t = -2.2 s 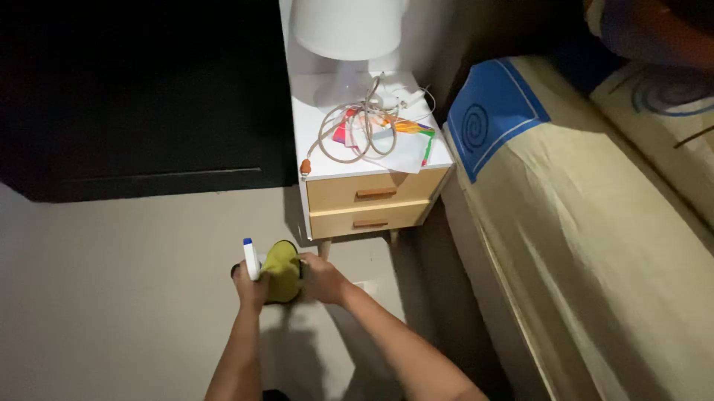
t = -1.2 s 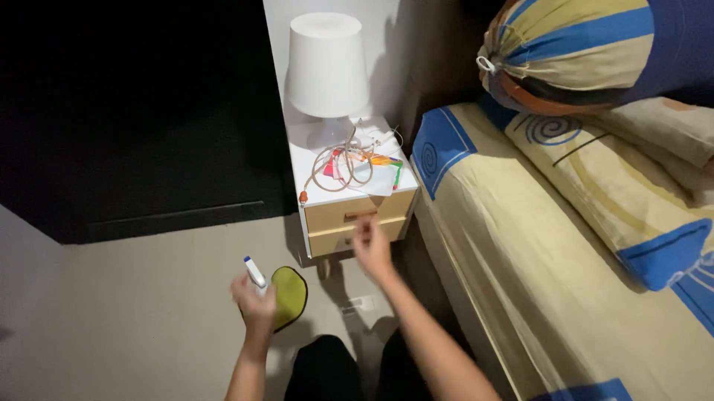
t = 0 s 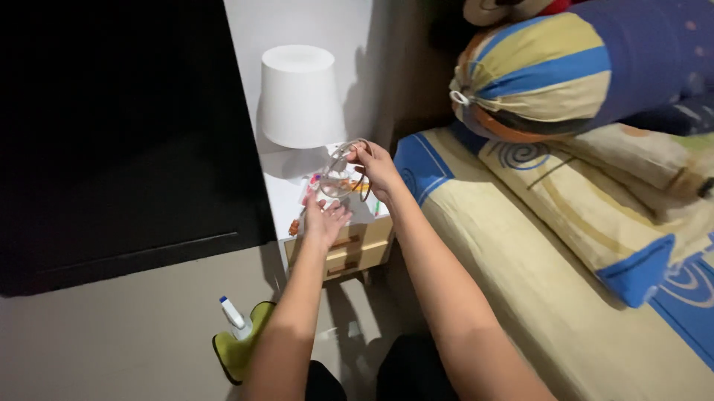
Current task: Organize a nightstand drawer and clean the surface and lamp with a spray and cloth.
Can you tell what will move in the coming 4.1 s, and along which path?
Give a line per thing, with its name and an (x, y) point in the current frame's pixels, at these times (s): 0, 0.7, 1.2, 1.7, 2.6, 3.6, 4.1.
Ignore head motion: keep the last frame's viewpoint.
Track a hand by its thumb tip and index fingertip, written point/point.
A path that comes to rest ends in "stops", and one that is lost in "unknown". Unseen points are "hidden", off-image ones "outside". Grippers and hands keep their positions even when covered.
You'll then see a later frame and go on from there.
brown cable with white charger: (345, 176) (650, 267) outside outside stops
thin white cable: hidden hidden hidden hidden (371, 163) (364, 176) (390, 157)
left hand: (311, 191)/(327, 199) (549, 217)/(571, 224) outside outside (349, 209)/(319, 183) (334, 209)/(297, 194) (346, 210)/(344, 212)
right hand: (357, 146)/(351, 151) (687, 212)/(662, 217) outside outside (356, 184)/(348, 174) (361, 189)/(356, 183) (395, 162)/(391, 162)

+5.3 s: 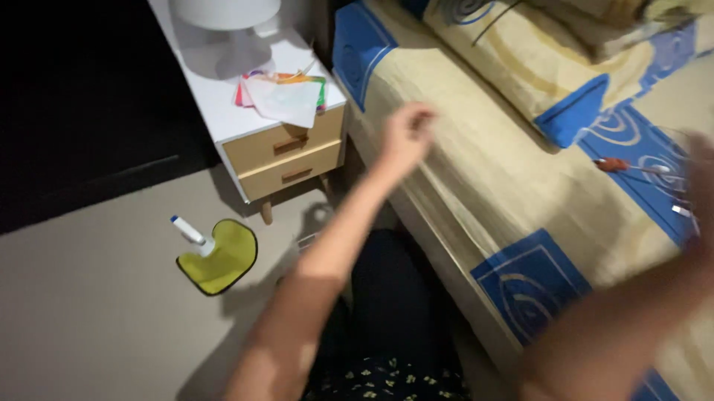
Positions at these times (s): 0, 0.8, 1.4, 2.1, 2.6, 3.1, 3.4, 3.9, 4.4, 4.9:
bunch of white and colorful papers: (282, 96) (301, 138) (659, 195) hidden hidden (637, 214) stops
small metal clip: (307, 242) (307, 242) (307, 242) (282, 248) (290, 246) (335, 198) (613, 202) (694, 251) hidden hidden
upper wooden drawer: (288, 141) (288, 141) (288, 141) (288, 141) (288, 141) (288, 141) (288, 141) (288, 141) (289, 151) (294, 160)
left hand: (428, 126)/(435, 113) (268, 133)/(260, 131) (469, 157)/(476, 123) (239, 160)/(227, 130) (243, 162)/(232, 129) (233, 164)/(231, 139) (246, 176)/(234, 142) (233, 163)/(229, 140) (239, 166)/(239, 136) (264, 167)/(254, 148)

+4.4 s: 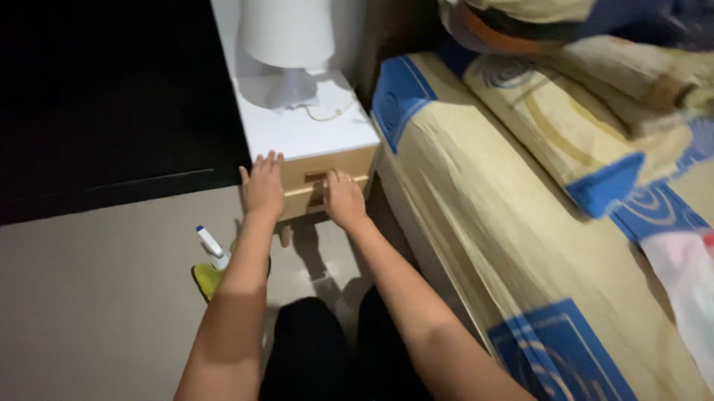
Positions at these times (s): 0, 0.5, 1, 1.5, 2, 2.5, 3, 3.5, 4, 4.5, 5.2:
upper wooden drawer: (321, 173) (325, 183) (345, 213) (337, 227) stops
round dark blue device: hidden hidden (327, 157) (326, 165) (328, 177) (282, 184) (247, 196) (258, 187) (311, 189) (347, 185) outside
gray and white handheld fan: hidden hidden (287, 168) (287, 168) (287, 168) (306, 168) (295, 178) (370, 158) (340, 165) (368, 165) outside
red USB cable: hidden hidden (298, 163) (298, 163) (298, 163) (285, 184) (274, 191) (291, 204) (323, 212) (339, 210) (339, 210)
left hand: (273, 180)/(278, 152) (296, 184)/(289, 165) (314, 208)/(309, 205) (312, 212)/(308, 213) (307, 176)/(294, 183) (255, 179)/(274, 177) (226, 197)/(241, 189) (244, 188)/(245, 185) (299, 175)/(296, 174) (327, 167)/(311, 180) outside
right hand: (331, 188)/(332, 173) (332, 209)/(326, 181) (346, 237)/(342, 213) (307, 184)/(349, 153) (323, 183)/(348, 170) (308, 166)/(310, 171) (288, 194)/(309, 149) (352, 159)/(394, 145) (361, 160)/(353, 159) (376, 173)/(363, 167) outside

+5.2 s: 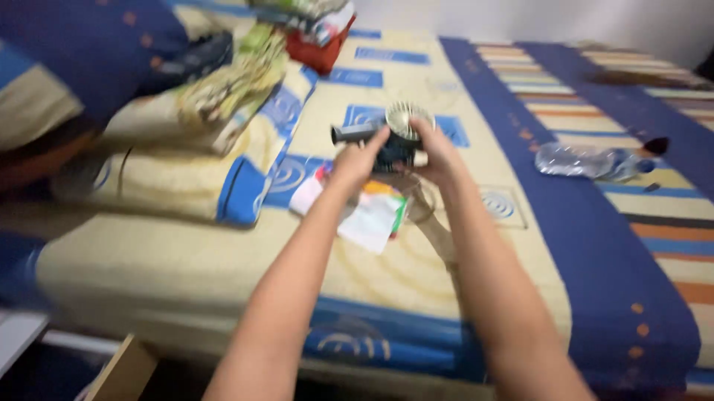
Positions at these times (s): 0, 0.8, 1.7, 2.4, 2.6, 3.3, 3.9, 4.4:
round dark blue device: (393, 151) (311, 179) stops
gray and white handheld fan: (399, 123) (311, 148) (311, 148) (311, 148) (311, 148) (311, 148) hidden hidden
navy pouch with bundle of cords and straps: outside outside outside outside (27, 329) (296, 164) (295, 190) (295, 190)
left hand: (383, 133)/(366, 152) (168, 271)/(168, 262) outside outside outside/(1, 326) (270, 154)/(260, 162) outside outside

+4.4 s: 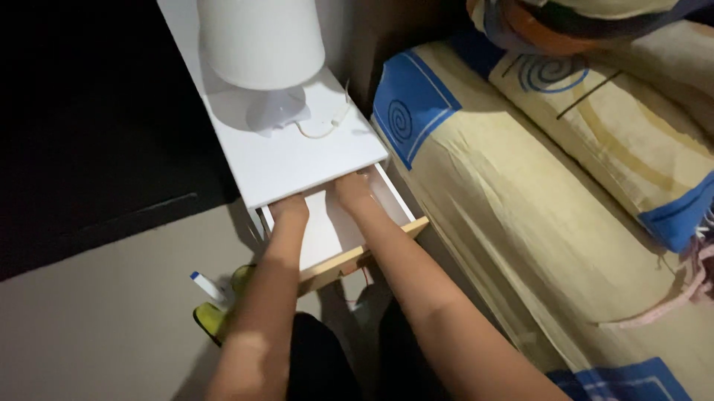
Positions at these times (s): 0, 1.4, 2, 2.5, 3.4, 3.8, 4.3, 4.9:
red USB cable: (369, 279) (369, 279) (369, 279) (348, 256) (381, 280) (413, 275) outside outside
small white adapter: (359, 175) hidden hidden hidden hidden hidden outside outside
left hand: (298, 201)/(290, 180) outside (353, 285)/(355, 282) (349, 263)/(348, 261) (381, 275)/(380, 275) (422, 297)/(398, 279) outside (515, 281)/(516, 265)

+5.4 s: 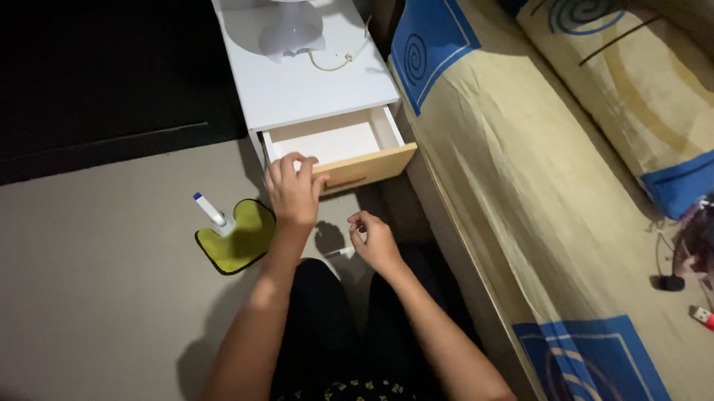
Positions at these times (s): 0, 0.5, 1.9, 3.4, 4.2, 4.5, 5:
upper wooden drawer: (344, 176) (328, 128) stops
lower wooden drawer: hidden (324, 156) (358, 211) (351, 229) (351, 229) (351, 229) (338, 180)
short black and white cables: hidden hidden (347, 173) (474, 193) (665, 163) (674, 204) hidden
left hand: (328, 176)/(313, 159) (288, 133)/(284, 108) (330, 178)/(328, 177) (487, 214)/(477, 203) (594, 238)/(622, 215) (322, 233)/(294, 220) (241, 213)/(197, 216)
right hand: (353, 227)/(353, 220) (339, 177)/(337, 153) (366, 233)/(366, 212) outside outside (401, 238)/(411, 224) (340, 232)/(348, 191)

